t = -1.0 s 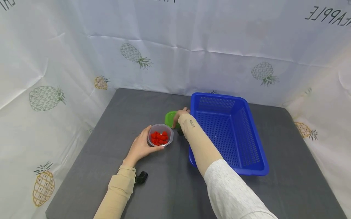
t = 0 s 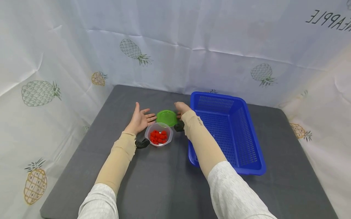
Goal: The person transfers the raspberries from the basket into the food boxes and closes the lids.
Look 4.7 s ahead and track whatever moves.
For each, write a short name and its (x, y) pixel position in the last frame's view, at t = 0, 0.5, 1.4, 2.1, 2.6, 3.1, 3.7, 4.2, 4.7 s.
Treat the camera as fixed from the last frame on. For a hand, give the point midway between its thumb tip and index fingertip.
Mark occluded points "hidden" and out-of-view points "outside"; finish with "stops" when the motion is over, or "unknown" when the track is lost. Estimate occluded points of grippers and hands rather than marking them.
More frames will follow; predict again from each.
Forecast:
green round plastic lid: (167, 118) (165, 117) (160, 110) (157, 114) (163, 125) (161, 129) (159, 135) stops
left hand: (142, 106) (140, 107) (140, 102) (143, 111) (153, 130) (158, 141) (157, 148) (154, 147) (148, 145)
right hand: (174, 105) (176, 105) (169, 104) (165, 114) (173, 126) (169, 139) (162, 158) (162, 150) (164, 146)

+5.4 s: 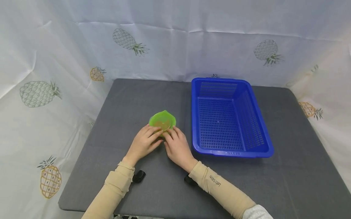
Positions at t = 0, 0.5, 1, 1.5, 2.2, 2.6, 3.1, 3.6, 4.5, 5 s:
left hand: (162, 137) (160, 136) (158, 136) (156, 136) (156, 137) (157, 134) (158, 134) (161, 131) stops
right hand: (163, 139) (166, 136) (170, 134) (170, 134) (170, 133) (170, 132) (164, 133) (163, 133) (163, 134) (161, 136)

